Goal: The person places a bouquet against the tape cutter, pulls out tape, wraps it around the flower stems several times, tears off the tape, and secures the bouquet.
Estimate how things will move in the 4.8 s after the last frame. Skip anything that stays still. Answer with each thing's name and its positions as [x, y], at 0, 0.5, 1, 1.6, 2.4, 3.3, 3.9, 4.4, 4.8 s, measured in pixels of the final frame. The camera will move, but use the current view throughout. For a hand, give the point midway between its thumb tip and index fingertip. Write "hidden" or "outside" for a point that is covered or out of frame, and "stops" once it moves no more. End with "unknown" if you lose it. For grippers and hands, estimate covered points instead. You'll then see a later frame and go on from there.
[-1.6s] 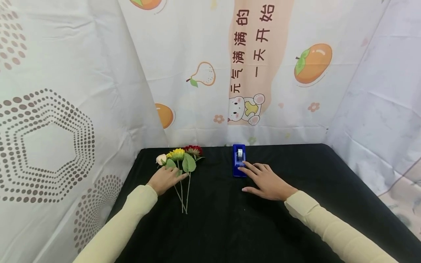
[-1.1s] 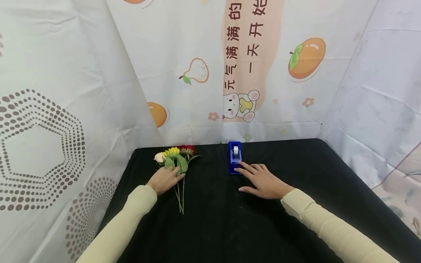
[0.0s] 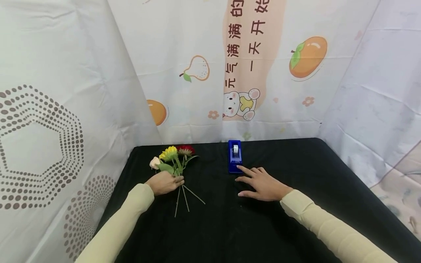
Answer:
bouquet of artificial flowers: [174, 165] [174, 164] [173, 167] [174, 174] [169, 186] [179, 188] [188, 191] [196, 192] [196, 194]
left hand: [182, 185] [183, 185] [192, 187] [200, 189] [207, 197] [216, 199] [229, 201] [231, 204] [229, 207]
right hand: [242, 189] [241, 190] [226, 192] [219, 202] [229, 198] [241, 199] [251, 198] [252, 199] [256, 206]

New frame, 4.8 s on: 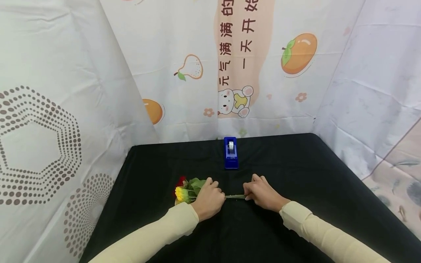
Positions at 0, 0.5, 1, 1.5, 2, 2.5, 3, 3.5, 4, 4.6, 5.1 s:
bouquet of artificial flowers: [192, 190] [193, 190] [193, 188] [201, 208] [203, 204] stops
strip of clear tape: hidden hidden hidden hidden hidden hidden hidden hidden [232, 155] [232, 160] [233, 164]
left hand: [224, 201] [224, 203] [229, 203] [231, 191] [228, 163] [231, 157] [233, 160] stops
right hand: [250, 200] [251, 201] [250, 200] [250, 201] [249, 200] [246, 165] [239, 158] [238, 157] [237, 158] [241, 167] [239, 174]

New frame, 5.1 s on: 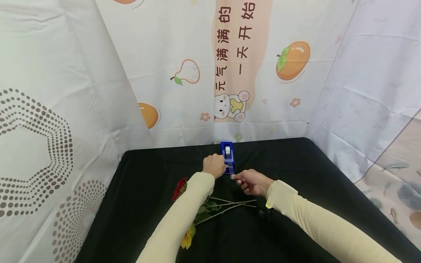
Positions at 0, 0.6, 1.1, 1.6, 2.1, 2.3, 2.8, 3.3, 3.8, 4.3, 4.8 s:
bouquet of artificial flowers: [203, 210] [203, 210] [203, 210] [203, 210] [203, 210] [203, 210] [196, 204] [192, 201] stops
strip of clear tape: [230, 169] [231, 175] [232, 180] [232, 183] stops
left hand: [228, 166] [228, 168] [228, 168] [228, 168] [227, 177] [227, 194] [224, 215] [225, 213] [226, 209] [230, 206] [231, 204]
right hand: [236, 178] [237, 187] [240, 197] [241, 204] [243, 207] [243, 207] [241, 206] [240, 207] stops

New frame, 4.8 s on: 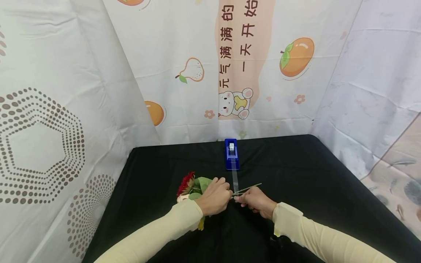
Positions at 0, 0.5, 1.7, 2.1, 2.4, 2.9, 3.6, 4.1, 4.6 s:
right hand: [241, 204] [241, 203] [241, 200] [239, 200] [240, 198] stops

